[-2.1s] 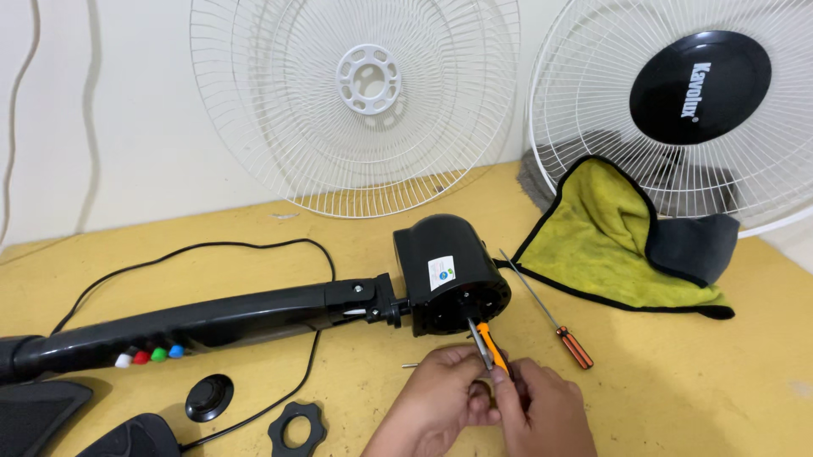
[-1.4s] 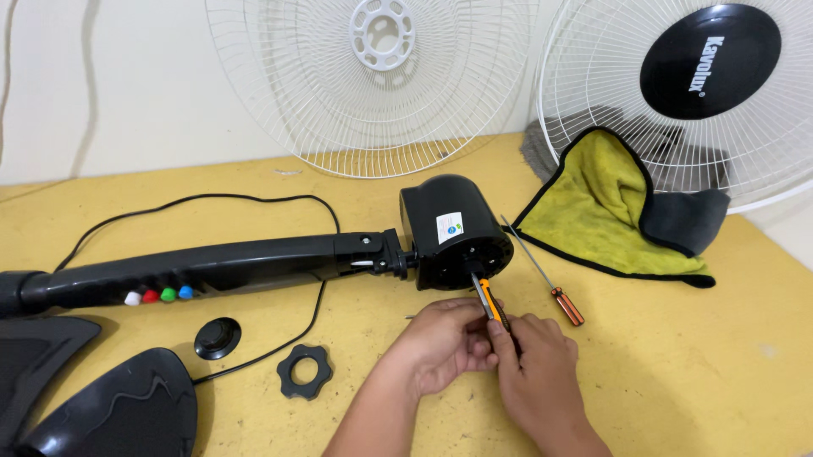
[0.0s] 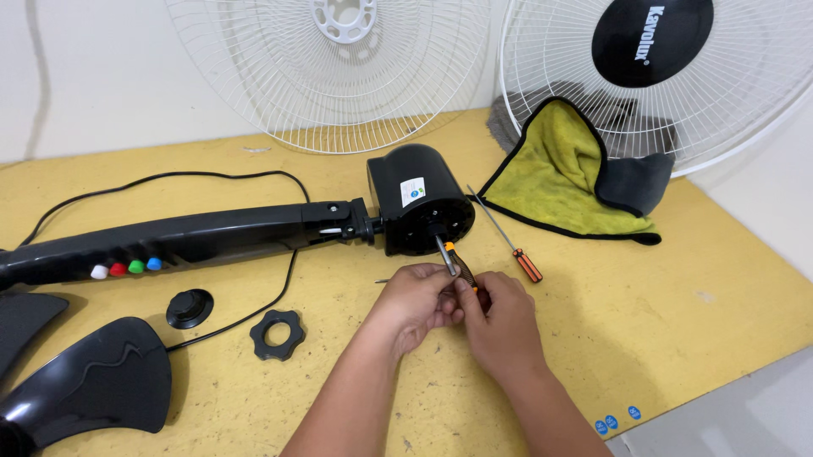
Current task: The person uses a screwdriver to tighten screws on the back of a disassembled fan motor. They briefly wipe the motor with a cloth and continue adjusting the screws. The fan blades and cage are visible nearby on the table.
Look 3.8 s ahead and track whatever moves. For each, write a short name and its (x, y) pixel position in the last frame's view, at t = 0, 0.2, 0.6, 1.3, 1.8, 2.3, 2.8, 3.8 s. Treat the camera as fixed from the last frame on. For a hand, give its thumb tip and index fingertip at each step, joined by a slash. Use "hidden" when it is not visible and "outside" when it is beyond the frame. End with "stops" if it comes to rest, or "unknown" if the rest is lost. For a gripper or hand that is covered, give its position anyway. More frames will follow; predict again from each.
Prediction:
left hand: (451, 270)/(464, 278) (452, 270)/(466, 278) (453, 271)/(468, 278) (455, 268)/(466, 278) (456, 269)/(467, 279) (435, 254)/(440, 264) (453, 253)/(463, 276) (452, 211)/(447, 170)

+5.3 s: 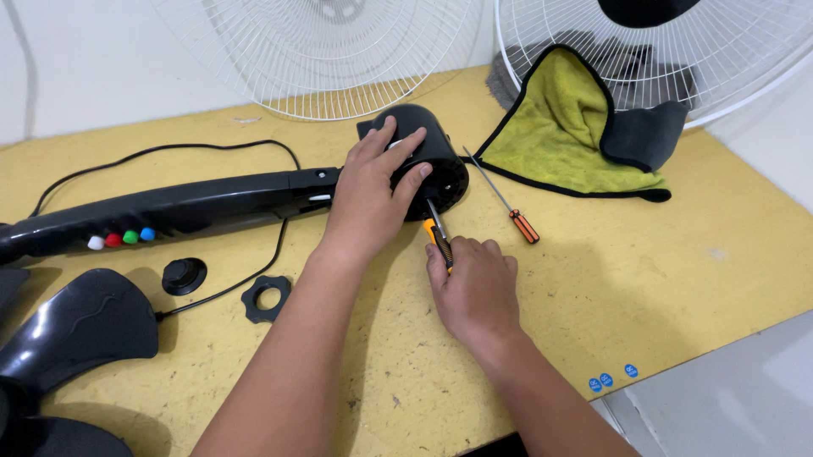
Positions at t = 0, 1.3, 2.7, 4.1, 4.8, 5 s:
orange and black grip screwdriver: (437, 240) (425, 240) (423, 239) (421, 233) stops
left hand: (424, 170)/(420, 131) (425, 169)/(418, 129) (409, 228)/(408, 241) (430, 228)/(425, 254) stops
right hand: (429, 250)/(448, 267) (415, 248)/(435, 269) (412, 259)/(436, 265) (418, 257)/(430, 256) (419, 252)/(435, 262) (421, 251)/(436, 266)

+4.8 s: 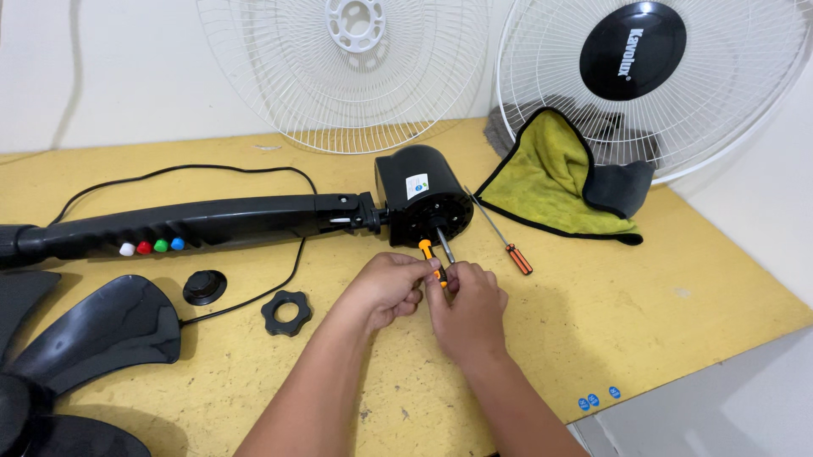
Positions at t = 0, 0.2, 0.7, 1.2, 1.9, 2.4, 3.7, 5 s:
left hand: (435, 260)/(431, 277) (433, 259)/(430, 277) (434, 259)/(432, 269) (432, 245)/(428, 255) (428, 247)/(431, 264) stops
right hand: (428, 279)/(441, 288) (430, 278)/(442, 293) (469, 269)/(457, 274) (447, 263)/(447, 276) (446, 278)/(445, 279) (439, 276)/(441, 287) (438, 274)/(442, 291) (437, 283)/(442, 297)

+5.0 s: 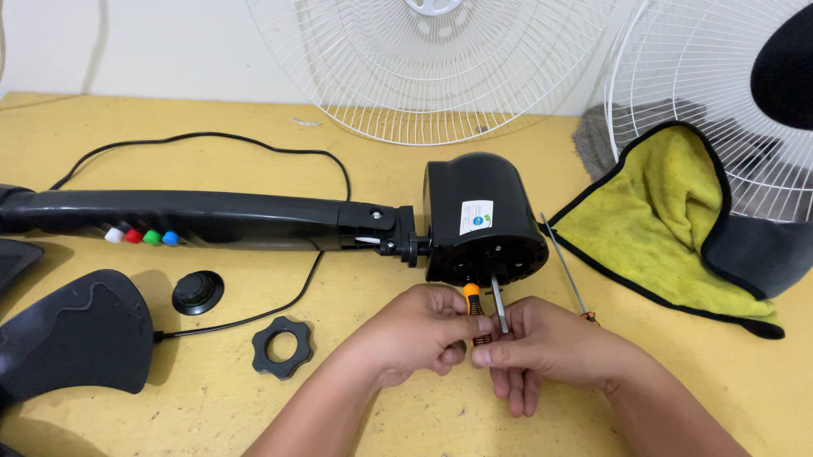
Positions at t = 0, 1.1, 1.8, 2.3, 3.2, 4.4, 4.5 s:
left hand: (490, 322)/(477, 329) (481, 310)/(477, 324) (485, 308)/(477, 322) (487, 305)/(476, 323) (481, 307)/(472, 324) (484, 313)/(474, 330) (485, 316)/(475, 333)

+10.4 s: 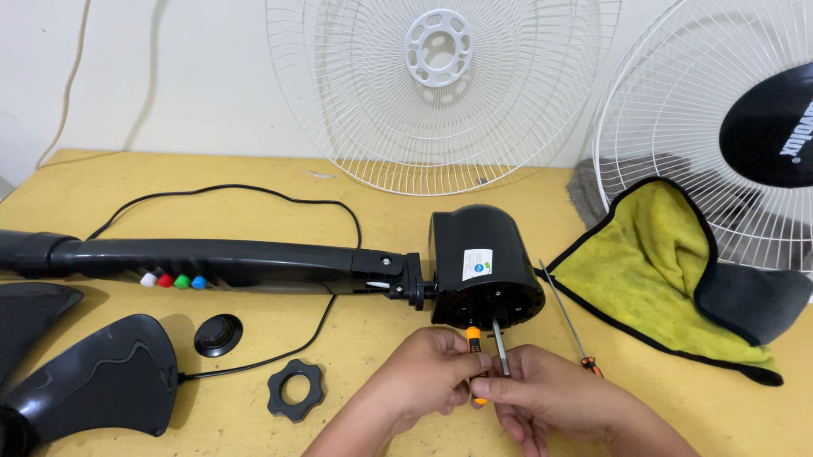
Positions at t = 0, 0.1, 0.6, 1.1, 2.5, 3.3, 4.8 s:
left hand: (489, 356)/(478, 371) (491, 357)/(473, 370) (490, 356)/(474, 371) (487, 353)/(482, 373) (479, 343)/(475, 371) (482, 345)/(478, 376) (461, 364)/(470, 347)
right hand: (477, 382)/(491, 407) (477, 385)/(485, 405) (478, 382)/(483, 403) (479, 385)/(483, 408) (472, 377)/(486, 390) (469, 386)/(481, 404) (468, 390)/(484, 401)

